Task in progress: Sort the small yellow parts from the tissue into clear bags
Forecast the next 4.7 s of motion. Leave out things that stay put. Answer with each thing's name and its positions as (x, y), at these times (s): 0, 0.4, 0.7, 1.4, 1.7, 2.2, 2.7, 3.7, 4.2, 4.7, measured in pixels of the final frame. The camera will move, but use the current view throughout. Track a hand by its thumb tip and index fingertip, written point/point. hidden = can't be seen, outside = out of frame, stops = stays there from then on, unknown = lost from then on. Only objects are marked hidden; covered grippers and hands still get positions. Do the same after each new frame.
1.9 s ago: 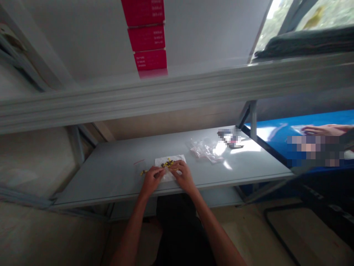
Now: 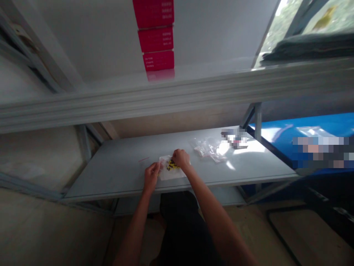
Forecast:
small clear zip bag: (163, 170) (163, 170) (164, 169) (164, 167) (170, 168) (175, 165) (171, 174) (169, 180) stops
left hand: (160, 163)/(163, 168) (160, 163)/(164, 166) (162, 163)/(164, 166) (161, 163)/(163, 163) (167, 168)/(165, 160) (170, 172)/(168, 161) (168, 171)/(168, 173) stops
right hand: (175, 157)/(175, 156) (176, 154)/(174, 152) (168, 162)/(167, 158) (167, 161)/(165, 158) (175, 160)/(173, 160) (183, 158)/(181, 157) (173, 166)/(171, 165) (169, 169)/(169, 171) stops

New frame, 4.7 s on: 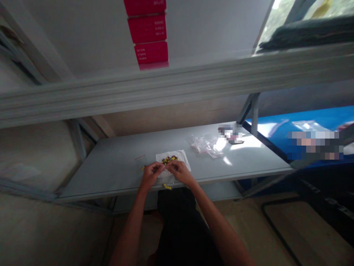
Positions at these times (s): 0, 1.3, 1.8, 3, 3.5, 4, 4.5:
small clear zip bag: (166, 178) (164, 176) (164, 177) (145, 167) (142, 164) (140, 161) (140, 161)
small clear zip bag: hidden hidden hidden hidden hidden (183, 153) (166, 165)
left hand: (165, 166)/(165, 168) (163, 165)/(163, 167) (164, 167)/(163, 170) (147, 162)/(145, 156) (148, 162)/(145, 152) (159, 165)/(159, 156) (159, 162)/(159, 157)
right hand: (166, 166)/(165, 169) (166, 165)/(165, 168) (166, 168)/(168, 174) (170, 160)/(170, 167) (202, 150)/(204, 142) (189, 155)/(184, 152) (174, 159)/(171, 160)

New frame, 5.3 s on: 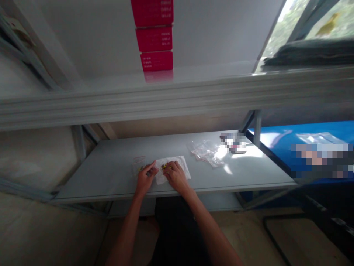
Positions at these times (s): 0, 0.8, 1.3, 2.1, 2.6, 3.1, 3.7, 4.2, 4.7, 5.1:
right hand: (165, 172)/(164, 172) (165, 174)/(161, 170) (164, 173)/(162, 172) (168, 171)/(166, 171) (166, 170)/(162, 169) (167, 170)/(165, 170) (171, 169)/(170, 170) (166, 171)/(165, 171) (170, 168)/(168, 169) (165, 172)/(163, 172)

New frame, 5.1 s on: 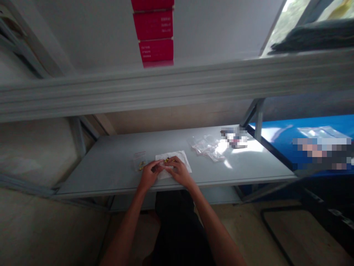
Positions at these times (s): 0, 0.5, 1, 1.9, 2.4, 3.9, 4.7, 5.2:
left hand: (164, 167)/(164, 161) (164, 168)/(163, 164) (163, 167)/(163, 168) (164, 168)/(164, 169) (163, 167)/(163, 168) (163, 167)/(162, 169) (164, 168)/(162, 170) (153, 166)/(153, 169)
right hand: (166, 167)/(164, 167) (168, 165)/(168, 160) (166, 168)/(165, 169) (167, 168)/(166, 170) (167, 166)/(167, 168) (166, 168)/(165, 169) (166, 168)/(165, 172) (169, 164)/(164, 167)

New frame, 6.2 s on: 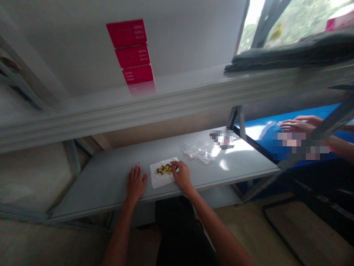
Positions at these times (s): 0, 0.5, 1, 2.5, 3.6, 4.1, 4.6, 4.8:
small clear zip bag: hidden (189, 150) (157, 175) (154, 178) hidden (157, 178) (151, 179) (152, 179)
left hand: (147, 174)/(142, 166) (146, 173)/(140, 163) (150, 169)/(150, 172) (148, 172)/(151, 170) unknown
right hand: (174, 164)/(170, 163) (192, 149)/(188, 147) (163, 169)/(160, 170) (161, 175)/(157, 172) (159, 176)/(156, 172) (159, 173)/(157, 173) (163, 171)/(161, 170) (162, 171)/(160, 170)

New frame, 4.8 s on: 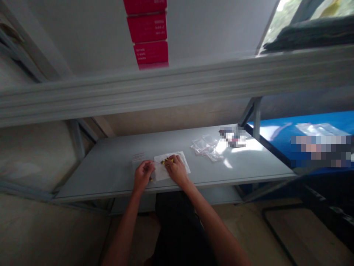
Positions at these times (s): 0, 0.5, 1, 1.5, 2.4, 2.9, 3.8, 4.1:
small clear zip bag: (156, 172) (158, 172) (158, 172) (159, 172) (159, 172) (157, 175) (160, 179) (160, 178)
left hand: (154, 164)/(154, 163) (157, 165)/(157, 164) (156, 164)/(156, 165) (157, 166)/(157, 164) (158, 166)/(157, 164) (155, 166)/(155, 166) stops
right hand: (167, 165)/(165, 164) (168, 163)/(163, 163) (169, 163)/(167, 164) (169, 163)/(165, 163) (162, 169)/(161, 163) (159, 168)/(159, 172) stops

